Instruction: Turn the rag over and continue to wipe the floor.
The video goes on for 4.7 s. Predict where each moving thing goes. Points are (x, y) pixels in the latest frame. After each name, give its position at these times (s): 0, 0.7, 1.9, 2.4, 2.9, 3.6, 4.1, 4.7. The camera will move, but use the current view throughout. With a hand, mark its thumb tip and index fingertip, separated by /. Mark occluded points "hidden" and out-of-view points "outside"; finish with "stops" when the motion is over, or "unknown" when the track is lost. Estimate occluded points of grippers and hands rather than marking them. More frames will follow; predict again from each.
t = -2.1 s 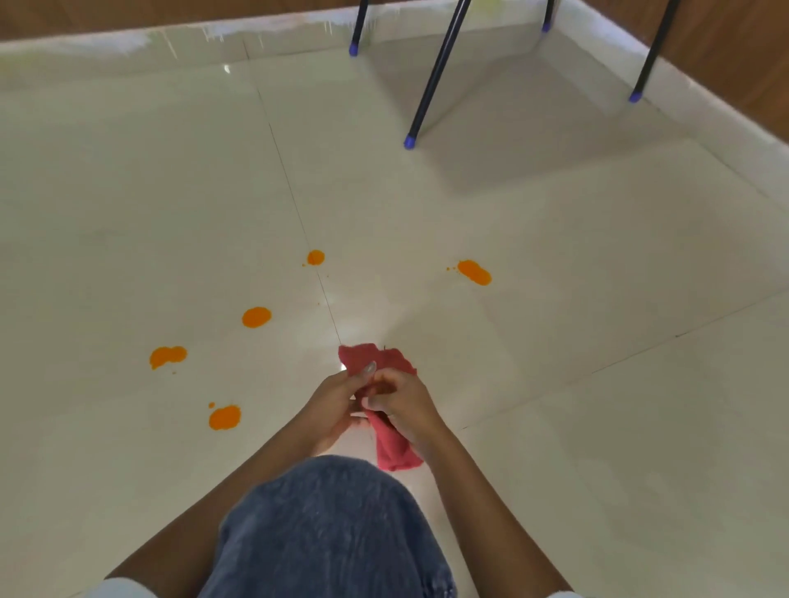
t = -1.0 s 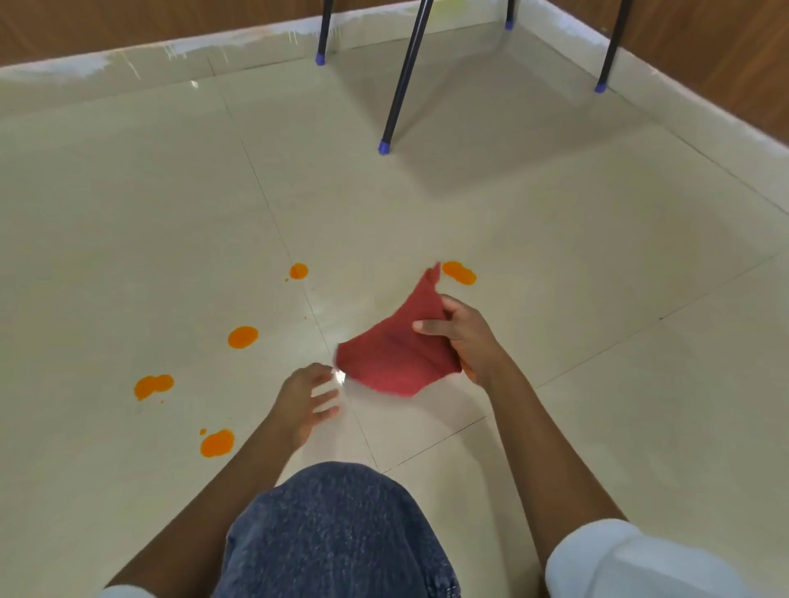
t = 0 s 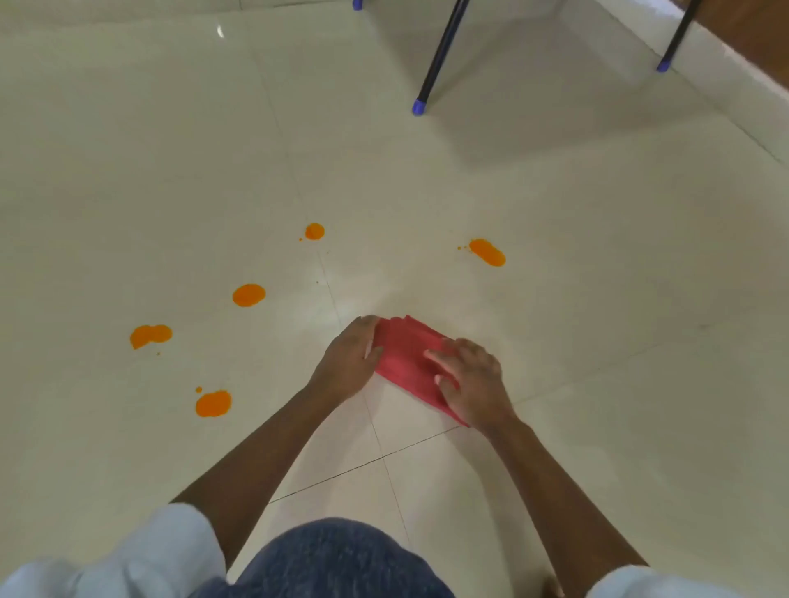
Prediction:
red rag: (417, 363) (336, 405) (197, 392) (195, 361) (212, 315) (120, 348) (89, 343) (66, 375)
left hand: (380, 344)/(376, 313) (230, 466)/(204, 437) (164, 494)/(97, 445) (147, 493)/(63, 447) (137, 429)/(67, 396) (135, 425)/(59, 398) (65, 438)/outside (55, 442)/outside
right hand: (437, 375)/(426, 351) (302, 415)/(292, 383) (158, 405)/(147, 376) (156, 372)/(146, 342) (175, 317)/(173, 290) (69, 365)/(53, 339) (38, 361)/(14, 339) (15, 403)/outside

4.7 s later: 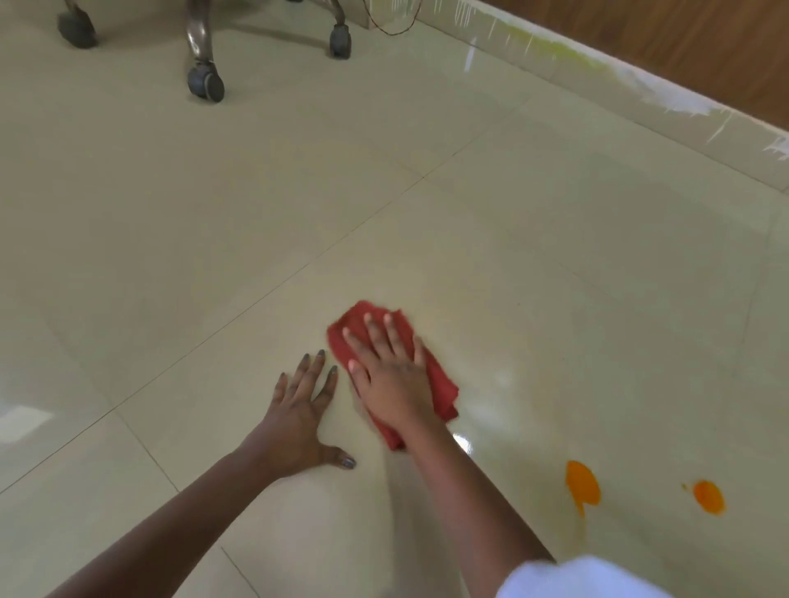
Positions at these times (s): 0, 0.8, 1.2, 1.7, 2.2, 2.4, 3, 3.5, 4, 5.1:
red rag: (392, 374) (454, 498) outside outside (654, 589) (559, 513) outside outside outside (710, 518)
left hand: (360, 465)/(332, 358) (336, 505)/(310, 394) outside/(351, 469) outside/(481, 479) outside/(484, 456) outside/(485, 451) outside/(476, 495) outside/(566, 561) outside/(582, 569) (625, 566)/(595, 484)
right hand: (353, 361)/(348, 328) (409, 479)/(417, 430) outside/(402, 561) outside/(592, 561) (614, 545)/(618, 494) (523, 481)/(523, 437) outside outside outside (679, 473)/(679, 434)

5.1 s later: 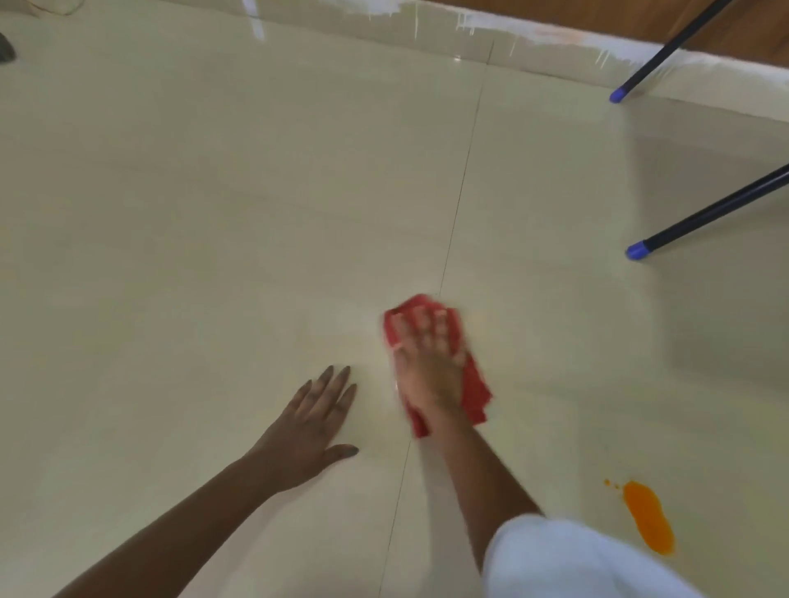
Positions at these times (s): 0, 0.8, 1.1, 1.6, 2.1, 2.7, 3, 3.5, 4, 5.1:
red rag: (435, 365) (487, 377) (363, 366) (322, 355) (254, 319) (169, 272) (92, 357) (231, 460) (411, 502) (660, 503)
left hand: (360, 439)/(346, 383) (342, 435)/(319, 369) (300, 419)/(266, 360) (265, 423)/(236, 362) (220, 416)/(182, 352) (71, 460)/outside (81, 459)/outside (142, 519)/(73, 476) (334, 510)/(295, 424) (504, 478)/(487, 419)
right hand: (403, 342)/(402, 310) (454, 357)/(452, 327) (323, 360)/(310, 333) (281, 355)/(262, 333) (213, 319)/(194, 299) (120, 270)/(109, 247) (30, 373)/(3, 357) (176, 478)/(155, 446) (363, 493)/(368, 444) (628, 457)/(655, 429)

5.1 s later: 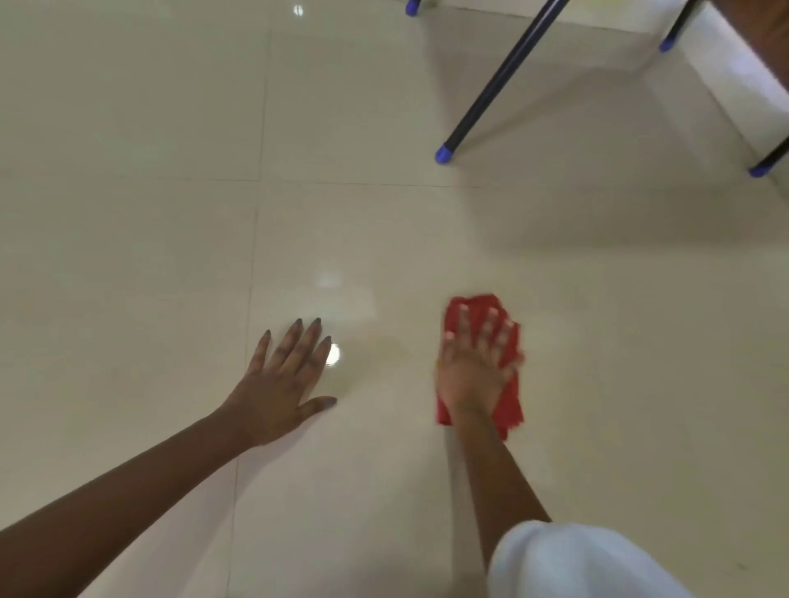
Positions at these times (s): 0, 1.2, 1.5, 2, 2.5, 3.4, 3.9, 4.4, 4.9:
red rag: (478, 366) (420, 344) (474, 305) (454, 272) (325, 289) (438, 454) (585, 415) (495, 304) (362, 450)
left hand: (335, 391)/(321, 346) (351, 349)/(331, 292) (296, 331)/(278, 276) (280, 322)/(259, 254) (289, 328)/(256, 253) (365, 437)/(355, 372) (421, 343)/(404, 291) (421, 337)/(408, 281) (266, 401)/(254, 350)
right hand: (449, 337)/(467, 307) (386, 332)/(379, 300) (444, 286)/(447, 257) (424, 251)/(424, 227) (286, 277)/(277, 248) (401, 450)/(393, 409) (557, 383)/(568, 353) (467, 283)/(469, 254) (317, 452)/(316, 407)

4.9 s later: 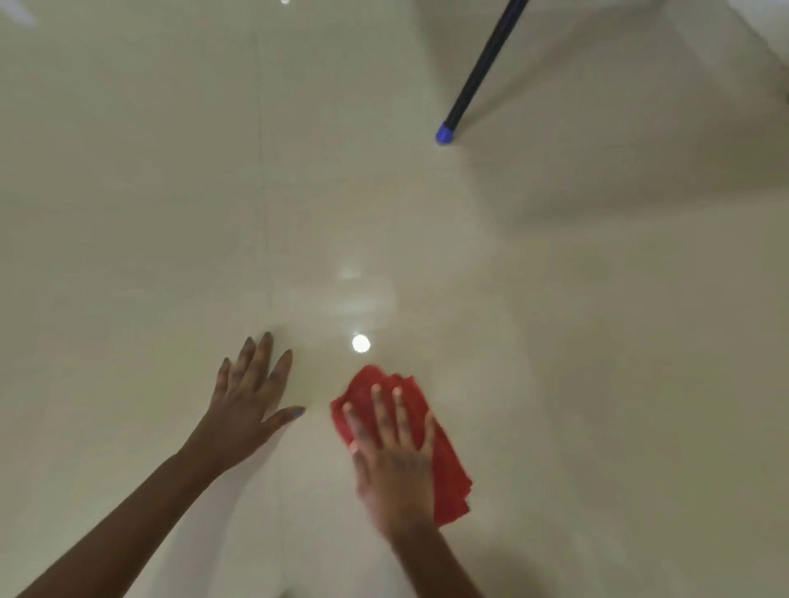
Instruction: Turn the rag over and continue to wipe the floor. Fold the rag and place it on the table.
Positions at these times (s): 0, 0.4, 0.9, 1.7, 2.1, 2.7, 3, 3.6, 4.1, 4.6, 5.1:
red rag: (399, 444) (278, 325) (256, 327) hidden hidden hidden hidden hidden hidden hidden hidden
left hand: (305, 403)/(289, 355) (199, 387)/(186, 347) (215, 308)/(227, 316) unknown
right hand: (357, 449)/(352, 405) (237, 334)/(220, 307) (242, 294)/(220, 247) unknown

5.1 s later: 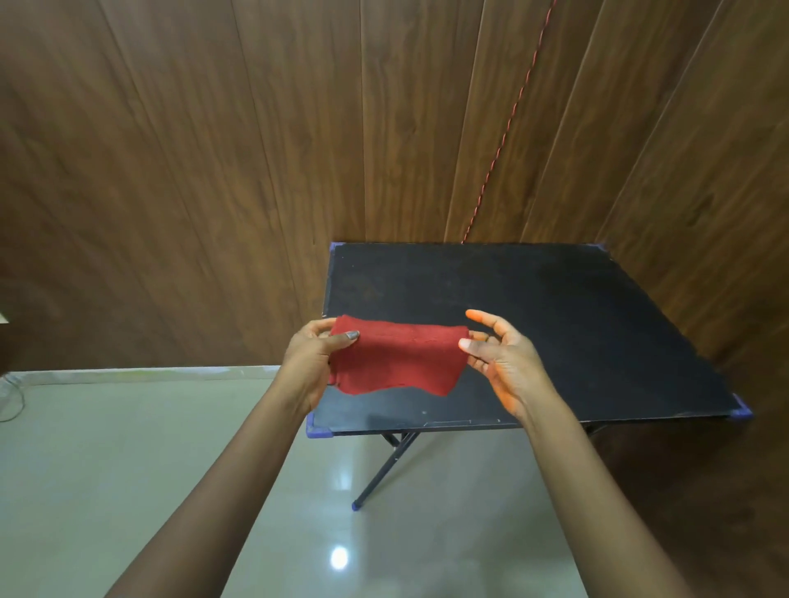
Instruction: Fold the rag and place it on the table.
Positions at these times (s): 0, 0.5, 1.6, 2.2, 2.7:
red rag: (397, 355) (389, 357) (333, 353) (358, 378) (368, 382)
left hand: (358, 336)/(350, 322) (341, 335)/(343, 308) (334, 334)/(341, 332) (353, 360)/(349, 351) (356, 378)/(359, 365)
right hand: (458, 345)/(464, 313) (440, 343)/(442, 312) (349, 329)/(352, 306) (376, 376)/(380, 357) (381, 391)/(379, 385)

